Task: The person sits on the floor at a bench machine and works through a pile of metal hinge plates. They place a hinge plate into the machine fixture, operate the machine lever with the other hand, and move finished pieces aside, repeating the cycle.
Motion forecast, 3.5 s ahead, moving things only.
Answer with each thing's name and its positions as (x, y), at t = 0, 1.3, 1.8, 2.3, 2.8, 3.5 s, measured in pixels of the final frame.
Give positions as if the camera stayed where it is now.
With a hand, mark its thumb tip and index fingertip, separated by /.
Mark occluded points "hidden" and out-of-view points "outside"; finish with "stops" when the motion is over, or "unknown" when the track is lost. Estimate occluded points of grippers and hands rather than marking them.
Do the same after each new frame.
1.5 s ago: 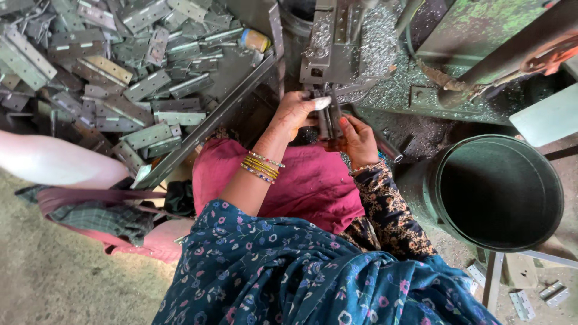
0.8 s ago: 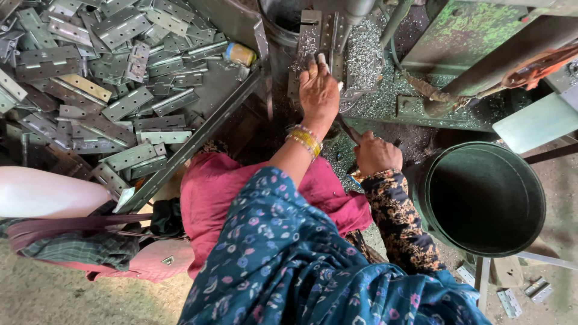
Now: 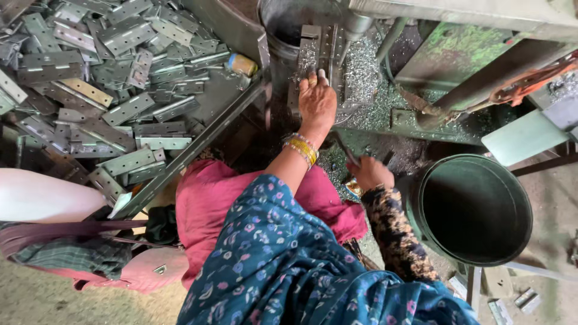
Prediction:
steel hinge plate: (329, 56) (327, 57) (329, 65) (329, 69) (326, 63) (326, 52)
left hand: (327, 90)/(323, 83) (325, 86)/(322, 73) (342, 81)/(339, 75) (339, 97)/(327, 88) (337, 91)/(323, 73) (326, 76)/(323, 70)
right hand: (346, 169)/(359, 172) (356, 147)/(368, 146) (367, 128)/(372, 129) (344, 157)/(357, 155) (342, 165)/(355, 168) (345, 167)/(356, 169)

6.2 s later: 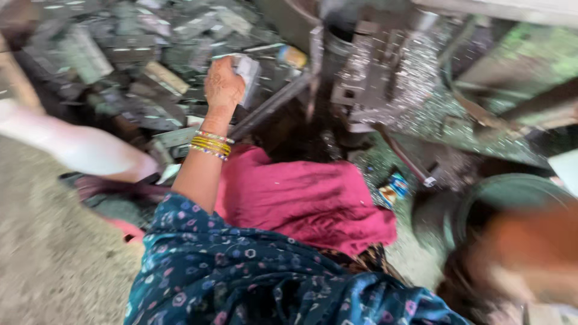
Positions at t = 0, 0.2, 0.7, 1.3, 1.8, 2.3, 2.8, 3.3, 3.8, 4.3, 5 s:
metal machine lever: (403, 157) (389, 139) (387, 145) (385, 168) (388, 162) (388, 160) (386, 165) (385, 166) (392, 149) (390, 155) (392, 154)
steel hinge plate: (246, 78) (350, 96) (386, 59) (388, 53) (388, 49) (385, 59) (386, 54) (384, 56) (376, 96) (378, 91) (379, 80)
left hand: (246, 76)/(240, 65) (341, 87)/(339, 70) (385, 100)/(376, 95) (382, 95)/(376, 86) (382, 84)/(379, 74) (377, 88)/(375, 82) (382, 80)/(379, 74) (388, 68)/(384, 56) (375, 109)/(381, 101) (379, 111)/(371, 99) (380, 99)/(375, 93)

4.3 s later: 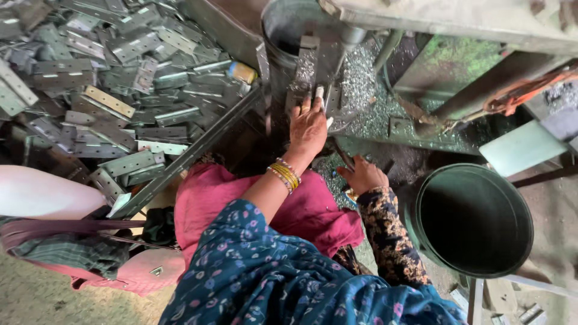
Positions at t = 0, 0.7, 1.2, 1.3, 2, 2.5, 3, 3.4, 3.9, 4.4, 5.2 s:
metal machine lever: (345, 158) (348, 157) (345, 169) (345, 169) (350, 167) (348, 158) (337, 138) (373, 179) (347, 160) (342, 172) (345, 168)
steel hinge plate: (325, 99) (325, 89) (328, 78) (328, 77) (325, 61) hidden hidden hidden hidden hidden hidden
steel hinge plate: hidden hidden hidden hidden hidden (239, 90) (249, 81) (315, 146) (328, 94) (330, 67) (331, 70)
left hand: (329, 118)/(320, 107) (328, 106)/(323, 101) (329, 98)/(325, 91) (329, 95)/(324, 86) (330, 81)/(324, 71) (245, 100)/(247, 93) (243, 100)/(238, 86) (312, 140)/(312, 135) (334, 112)/(324, 101) (332, 103)/(326, 96) (333, 90)/(327, 84)
right hand: (337, 168)/(356, 162) (344, 172)/(358, 176) (342, 179)/(354, 181) (340, 180)/(354, 182) (344, 178)/(356, 180) (355, 168)/(364, 168) (341, 143)/(348, 132) (326, 156)/(324, 141) (344, 168)/(359, 160) (339, 181)/(352, 181) (343, 181)/(356, 184)

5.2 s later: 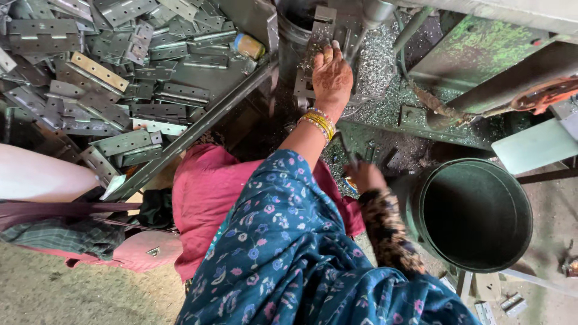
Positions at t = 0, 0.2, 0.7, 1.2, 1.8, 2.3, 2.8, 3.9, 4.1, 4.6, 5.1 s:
metal machine lever: (349, 153) (349, 153) (348, 145) (360, 147) (349, 154) (348, 155) (348, 154) (369, 157) stops
steel hinge plate: (343, 47) (340, 45) (341, 42) (345, 65) (340, 62) (342, 54) (337, 43) hidden hidden hidden hidden
left hand: (343, 69)/(337, 62) (339, 70)/(335, 57) (341, 70)/(335, 58) (360, 71)/(358, 66) (344, 83)/(334, 67) (341, 76)/(337, 66) (338, 68)/(332, 54) (218, 70)/(223, 63) (211, 72)/(213, 60) (215, 79)/(214, 63) (228, 76)/(226, 47)
right hand: (346, 166)/(359, 169) (344, 168)/(357, 170) (350, 158)/(365, 155) (375, 128)/(382, 128) (345, 160)/(358, 164) (342, 165)/(355, 169) (342, 165)/(355, 171) (353, 133)/(361, 128) (316, 138)/(322, 130) (300, 146)/(303, 139) (294, 151)/(294, 143)

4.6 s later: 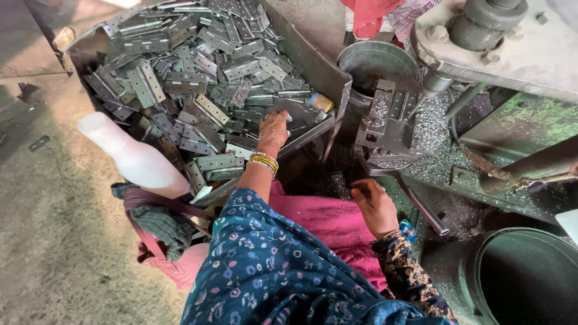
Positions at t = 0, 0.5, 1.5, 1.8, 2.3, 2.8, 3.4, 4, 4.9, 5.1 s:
metal machine lever: (419, 204) (419, 204) (419, 204) (404, 194) (397, 205) (395, 212) (402, 202) (394, 208) (411, 198) (407, 197)
steel hinge plate: (289, 121) (297, 115) (379, 177) (397, 111) (399, 107) (402, 103) (398, 114) (399, 106) (390, 134) (393, 135)
left hand: (285, 128)/(286, 116) (296, 127)/(299, 106) (372, 167)/(375, 163) (389, 135)/(386, 120) (397, 146)/(390, 138) (394, 141)/(390, 135) (394, 135)/(390, 124) (398, 124)/(394, 112) (399, 147)/(392, 139) (396, 155)/(386, 146)
right hand: (355, 191)/(358, 185) (346, 196)/(347, 190) (397, 181)/(396, 170) (403, 203)/(417, 199) (394, 216)/(407, 221) (390, 221)/(402, 228) (394, 219)/(408, 227) (388, 222)/(402, 227) (423, 189)/(428, 193) (419, 192)/(425, 196)

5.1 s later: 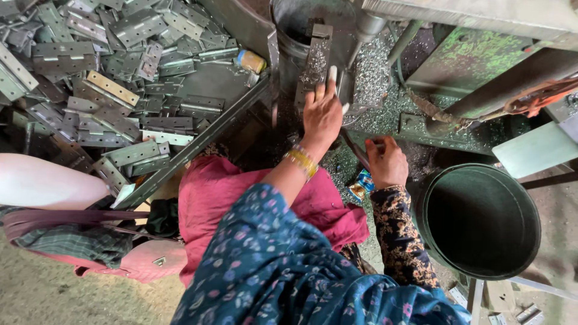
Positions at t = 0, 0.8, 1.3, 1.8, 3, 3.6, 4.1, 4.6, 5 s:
metal machine lever: (357, 151) (349, 160) (355, 151) (353, 160) (357, 152) (354, 155) (351, 158) stops
steel hinge plate: (338, 85) (338, 76) (339, 60) (339, 49) hidden hidden hidden hidden hidden
steel hinge plate: (201, 106) (201, 106) (201, 106) (201, 106) (210, 91) (322, 81) (342, 51) (337, 64) (341, 48)
left hand: (343, 107)/(331, 97) (339, 97)/(333, 88) (340, 80)/(335, 75) (344, 75)/(338, 72) (235, 94)/(220, 80) (318, 85)/(316, 82) (344, 93)/(337, 87) (342, 97)/(336, 87) (345, 87)/(340, 82)
right hand: (368, 143)/(375, 146) (346, 169)/(359, 176) (351, 170)/(363, 176) (350, 172)/(364, 176) (357, 165)/(372, 168) (352, 165)/(364, 168) (349, 166)/(365, 168) (348, 171)/(360, 172) (351, 169)/(365, 175)

